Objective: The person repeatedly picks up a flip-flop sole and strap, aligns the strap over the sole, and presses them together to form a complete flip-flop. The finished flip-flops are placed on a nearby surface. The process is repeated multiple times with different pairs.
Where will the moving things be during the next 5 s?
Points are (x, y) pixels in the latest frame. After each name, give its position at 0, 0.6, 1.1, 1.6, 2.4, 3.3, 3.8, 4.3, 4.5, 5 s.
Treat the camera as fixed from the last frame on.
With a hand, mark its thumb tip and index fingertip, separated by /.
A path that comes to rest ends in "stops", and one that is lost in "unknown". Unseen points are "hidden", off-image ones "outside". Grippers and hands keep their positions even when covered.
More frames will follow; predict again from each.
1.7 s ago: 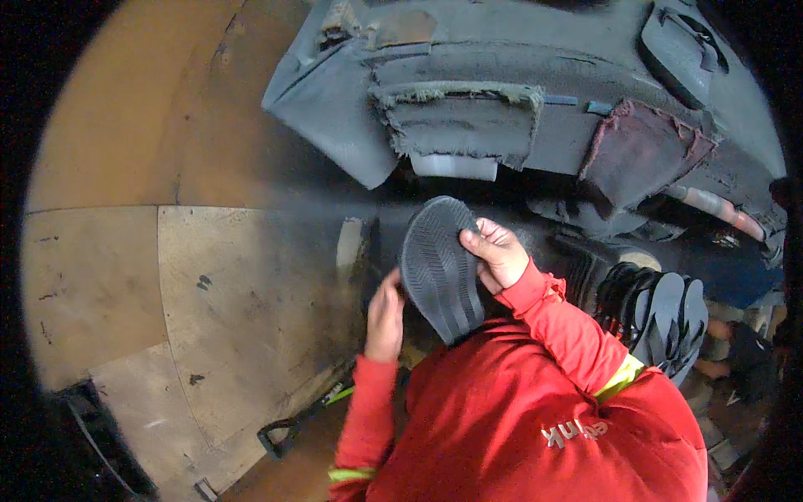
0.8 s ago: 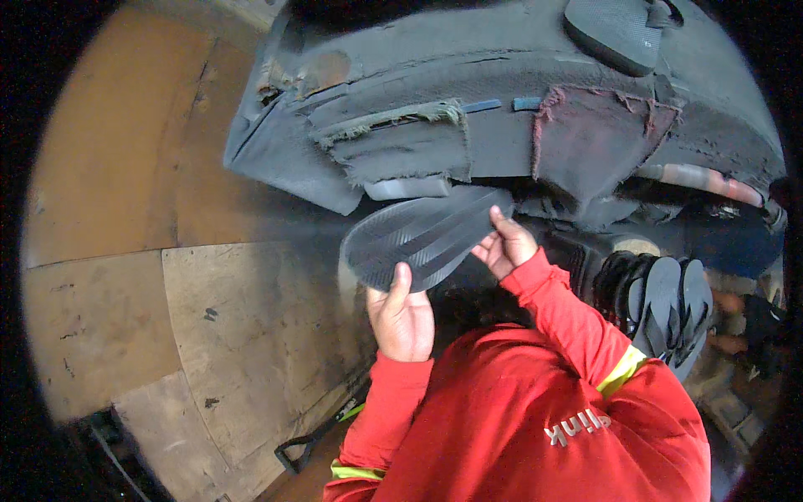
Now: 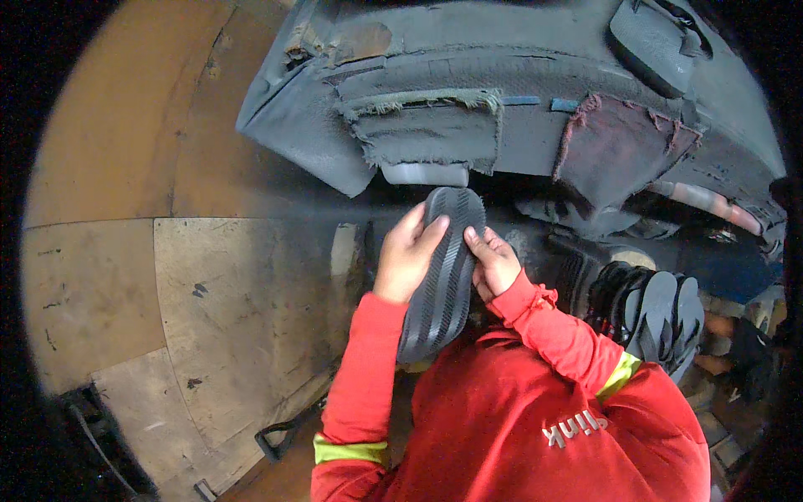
dark flip-flop with thin strap: (443, 274) (471, 221) (448, 221) (470, 270) (443, 224) (373, 265) (436, 157) (710, 207) (701, 215) (614, 179)
dark flip-flop with thin strap: (656, 45) (656, 45) (656, 45) (656, 45) (656, 45) (656, 45) (656, 45) (656, 45) (653, 51) (515, 122)
left hand: (436, 234)/(432, 216) (463, 218)/(464, 212) (399, 252)/(391, 226) (401, 243)/(414, 239) (436, 209)/(430, 198) (313, 330)/(299, 304) (422, 304)/(403, 257) (664, 130)/(640, 50) (644, 116)/(634, 63) (444, 232)/(418, 177)
right hand: (470, 231)/(457, 227) (475, 270)/(483, 222) (467, 276)/(436, 251) (525, 277)/(516, 255) (444, 267)/(445, 211) (404, 293)/(343, 284) (491, 281)/(520, 205) (672, 311)/(689, 275) (672, 302)/(681, 272) (565, 277)/(581, 237)

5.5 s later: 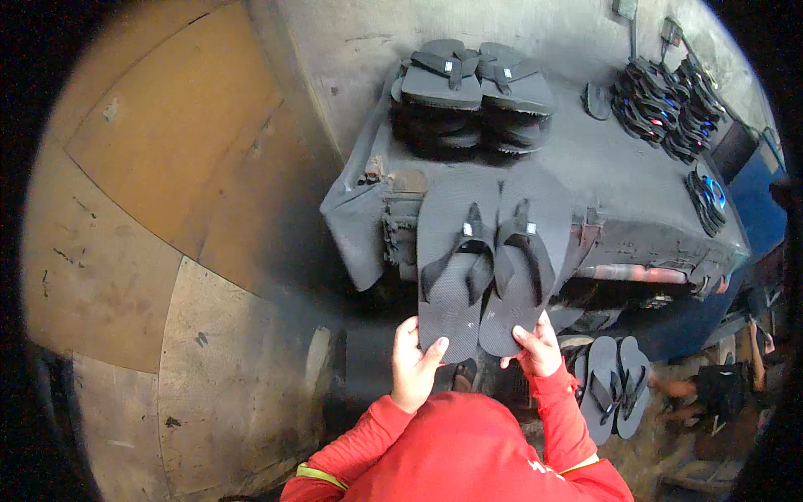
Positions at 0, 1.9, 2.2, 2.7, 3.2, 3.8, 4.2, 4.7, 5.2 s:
dark flip-flop with thin strap: (527, 260) (626, 403) stops
dark flip-flop with thin strap: (455, 264) (620, 367) (612, 364) (620, 368) stops
dark flip-flop with wide strap: (514, 79) (514, 79) (514, 79) (514, 79) (518, 173) (427, 321) (425, 301) (420, 304) (422, 308)
left hand: (445, 342)/(428, 316) (606, 363)/(616, 356) (579, 370)/(576, 363) (575, 252)/(577, 256) (485, 241)/(499, 255) (428, 323)/(424, 308) (433, 297)/(422, 287) (424, 301)/(417, 297) (427, 310)/(417, 298)
right hand: (518, 332)/(520, 300) (567, 425)/(595, 412) (566, 423)/(589, 401) (581, 394)/(605, 381) (563, 342)/(592, 319) (421, 354)/(435, 311) (414, 334)/(427, 297) (413, 341)/(417, 306) (425, 336)/(420, 309)

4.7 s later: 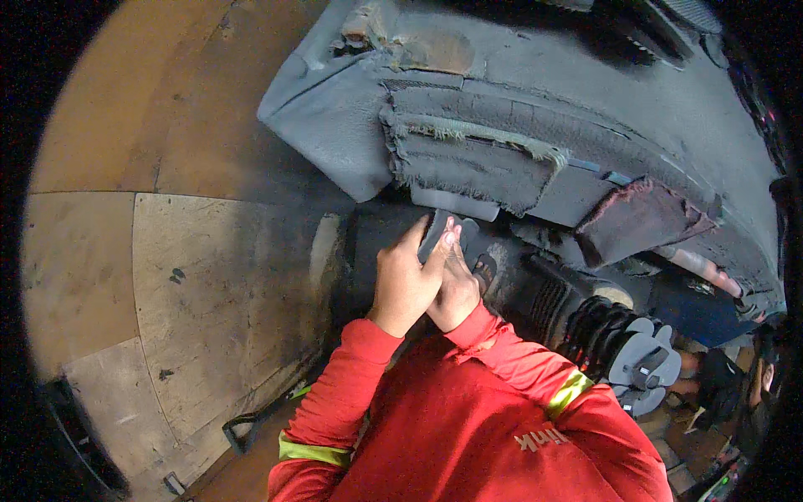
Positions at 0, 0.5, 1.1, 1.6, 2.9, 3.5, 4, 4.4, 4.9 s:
dark flip-flop with wide strap: (439, 233) (442, 241) (422, 270) (453, 246) (407, 318) (464, 250) (418, 265) (435, 251) (414, 307)
left hand: (446, 234)/(437, 223) (449, 249)/(437, 225) (429, 298)/(403, 254) (455, 242)/(442, 213) (407, 393)/(372, 333) (474, 234)/(464, 221) (380, 282)/(377, 259) (431, 282)/(411, 241) (393, 377)/(370, 339)
right hand: (425, 276)/(435, 232) (441, 272)/(440, 239) (447, 235)/(440, 206) (468, 234)/(463, 225) (431, 283)/(439, 222) (480, 248)/(466, 250) (455, 239)/(475, 219) (451, 232)/(448, 211) (431, 312)/(459, 227)

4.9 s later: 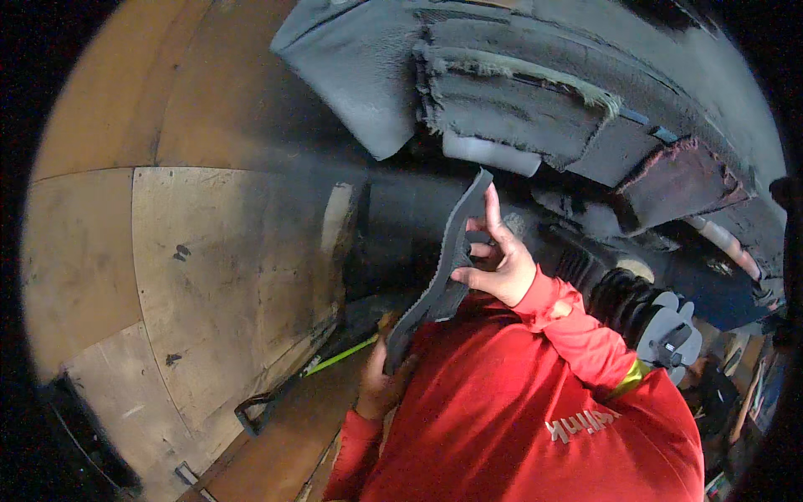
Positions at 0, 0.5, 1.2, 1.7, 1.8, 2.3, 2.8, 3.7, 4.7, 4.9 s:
dark flip-flop with wide strap: (442, 274) (442, 271) (480, 197) (431, 290) (433, 294) (468, 260) (482, 199) (491, 202) (466, 206) (461, 208)
left hand: (418, 351)/(392, 310) (478, 216)/(475, 190) (486, 209)/(466, 179) (465, 212)/(462, 192) (465, 212)/(463, 200) (482, 224)/(495, 196) (495, 210)/(470, 176) (493, 210)/(482, 184) (474, 205)/(461, 181) (476, 208)/(462, 180)
right hand: (459, 279)/(487, 187) (457, 263)/(457, 192) (464, 230)/(470, 202) (453, 266)/(448, 201) (459, 256)/(454, 197) (474, 252)/(488, 190) (469, 222)/(476, 190) (500, 235)/(491, 200) (491, 195)/(472, 185) (486, 195)/(468, 181)

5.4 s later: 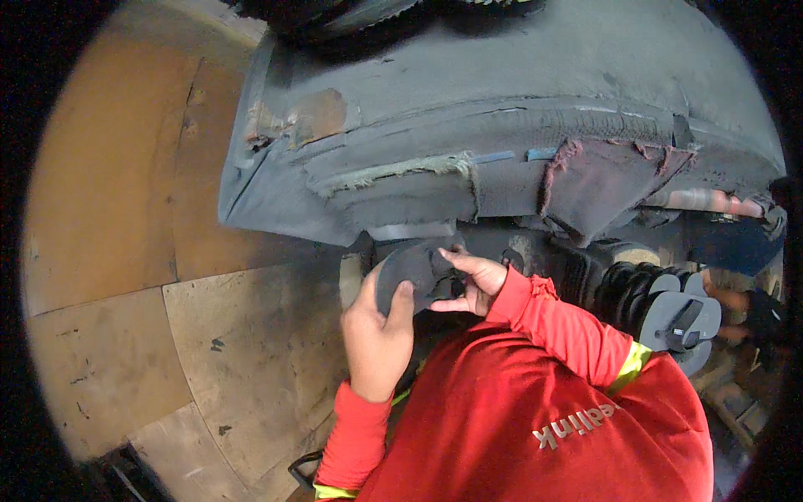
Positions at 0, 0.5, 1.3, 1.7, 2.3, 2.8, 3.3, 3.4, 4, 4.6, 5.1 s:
dark flip-flop with wide strap: (417, 274) (430, 264) (435, 294) (431, 327) (448, 314) (413, 338) (442, 305) (447, 307) (430, 268) (415, 268) (435, 266)
left hand: (403, 288)/(397, 265) (419, 276)/(410, 251) (442, 352)/(414, 303) (448, 282)/(428, 237) (454, 329)/(433, 270) (426, 312)/(406, 254) (450, 299)/(445, 247) (451, 319)/(443, 263) (438, 294)/(414, 255) (427, 271)/(414, 256) (438, 273)/(434, 251)
right hand: (443, 253)/(435, 250) (451, 243)/(449, 234) (442, 333)/(450, 248) (439, 268)/(430, 242) (450, 303)/(455, 230) (427, 273)/(411, 255) (452, 260)/(449, 240) (450, 278)/(452, 238) (429, 293)/(422, 264) (415, 345)/(409, 291) (446, 320)/(437, 267)

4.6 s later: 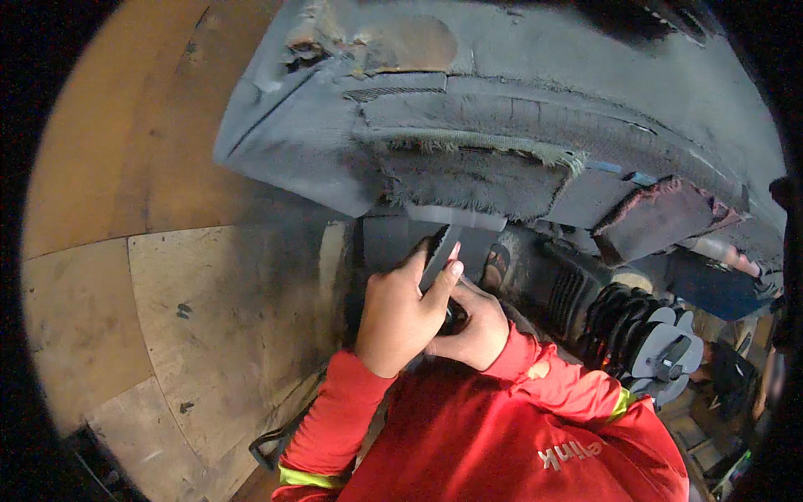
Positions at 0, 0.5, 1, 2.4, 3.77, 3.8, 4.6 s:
dark flip-flop with wide strap: (440, 257) (456, 257) (446, 256) (492, 318) (474, 263) (477, 263) (448, 295)
left hand: (460, 266)/(442, 244) (465, 268)/(459, 240) (458, 266)/(448, 239) (392, 287)/(400, 265) (464, 268)/(449, 252) (463, 276)/(442, 258) (427, 298)/(422, 277)
right hand: (423, 343)/(425, 282) (455, 318)/(457, 258) (439, 310)/(441, 256) (483, 356)/(483, 325) (497, 288)/(468, 301) (512, 274)/(484, 280) (471, 263)/(461, 254)

